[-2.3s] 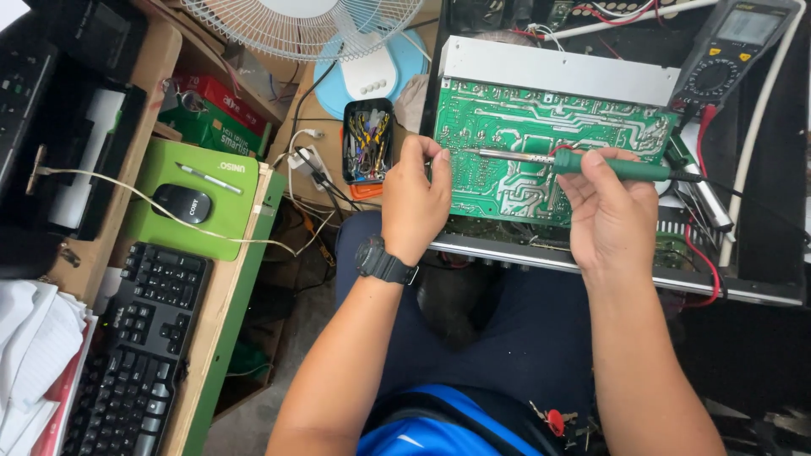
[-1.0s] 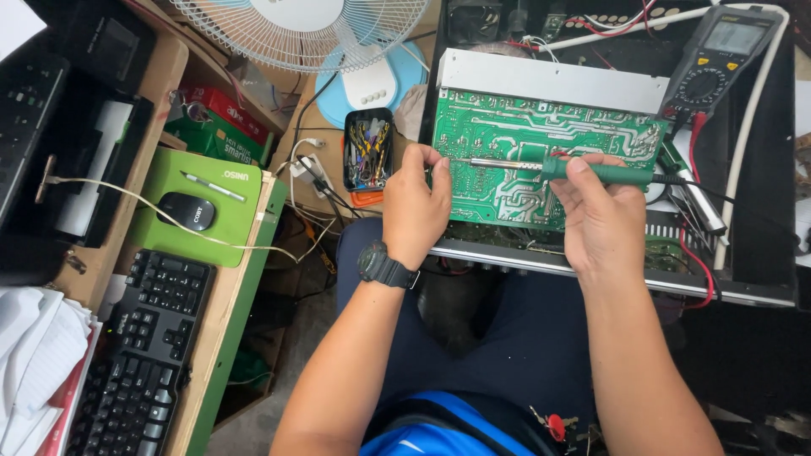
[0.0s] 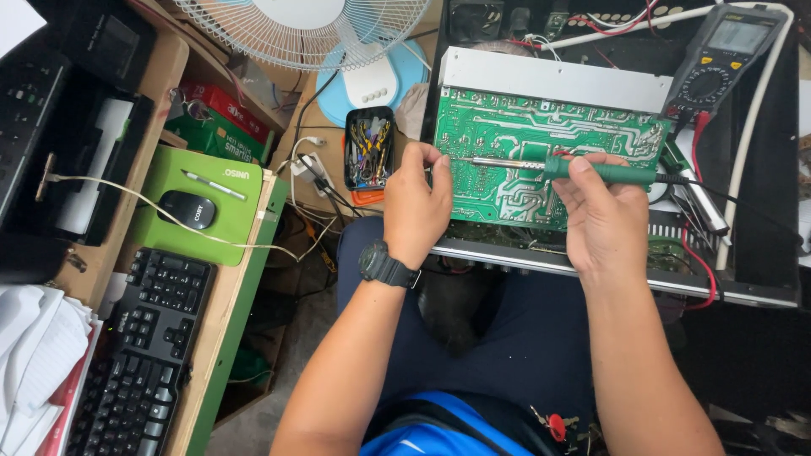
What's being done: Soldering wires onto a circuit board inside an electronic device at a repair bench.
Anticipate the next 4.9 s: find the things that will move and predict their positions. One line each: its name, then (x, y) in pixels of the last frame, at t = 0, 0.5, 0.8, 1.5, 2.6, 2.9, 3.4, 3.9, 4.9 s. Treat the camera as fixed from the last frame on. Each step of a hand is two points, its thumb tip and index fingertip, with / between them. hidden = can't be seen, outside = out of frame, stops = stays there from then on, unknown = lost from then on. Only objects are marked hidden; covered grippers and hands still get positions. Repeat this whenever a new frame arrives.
thin solder wire: (454, 157) (450, 158) (448, 157) (446, 156) (432, 156) stops
left hand: (442, 162)/(438, 165) (432, 159)/(431, 165) (433, 159)/(431, 166) (430, 160)/(430, 166) (424, 160)/(422, 168) stops

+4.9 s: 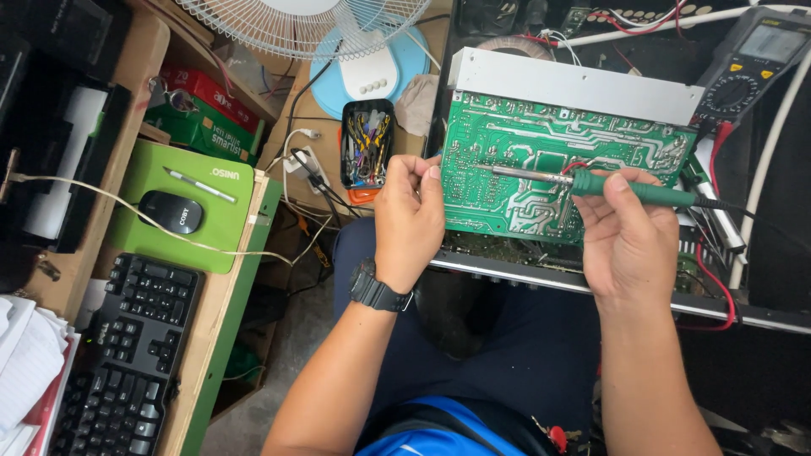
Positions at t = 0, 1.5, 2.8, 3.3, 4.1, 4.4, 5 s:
thin solder wire: (442, 166) (441, 165) (440, 173) (460, 159) stops
left hand: (432, 173)/(429, 177) (433, 170)/(430, 177) (433, 179)/(434, 192) (448, 164)/(450, 174) stops

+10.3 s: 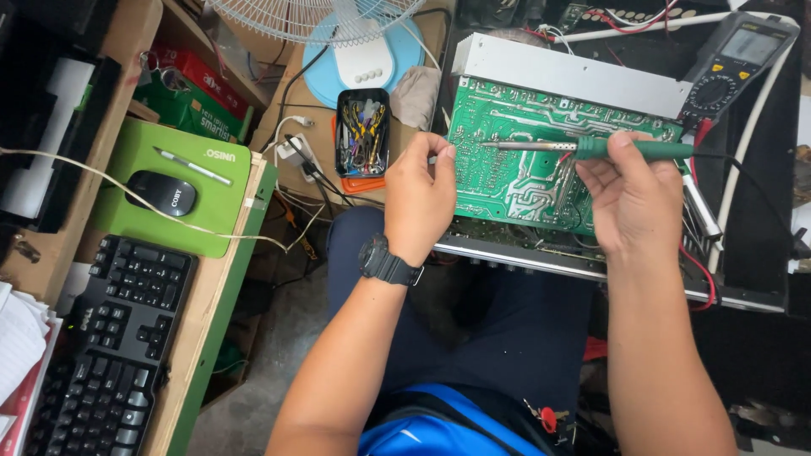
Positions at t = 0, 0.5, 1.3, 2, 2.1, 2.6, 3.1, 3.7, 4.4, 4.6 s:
green-handled soldering iron: (594, 148) (590, 150) (589, 150) (596, 150) (602, 151) outside outside outside (799, 223) (687, 170)
right hand: (615, 134)/(627, 141) (610, 136)/(615, 141) (607, 136)/(612, 137) (620, 135)/(624, 141) (626, 137)/(632, 142) outside outside outside outside (714, 177)/(720, 173)

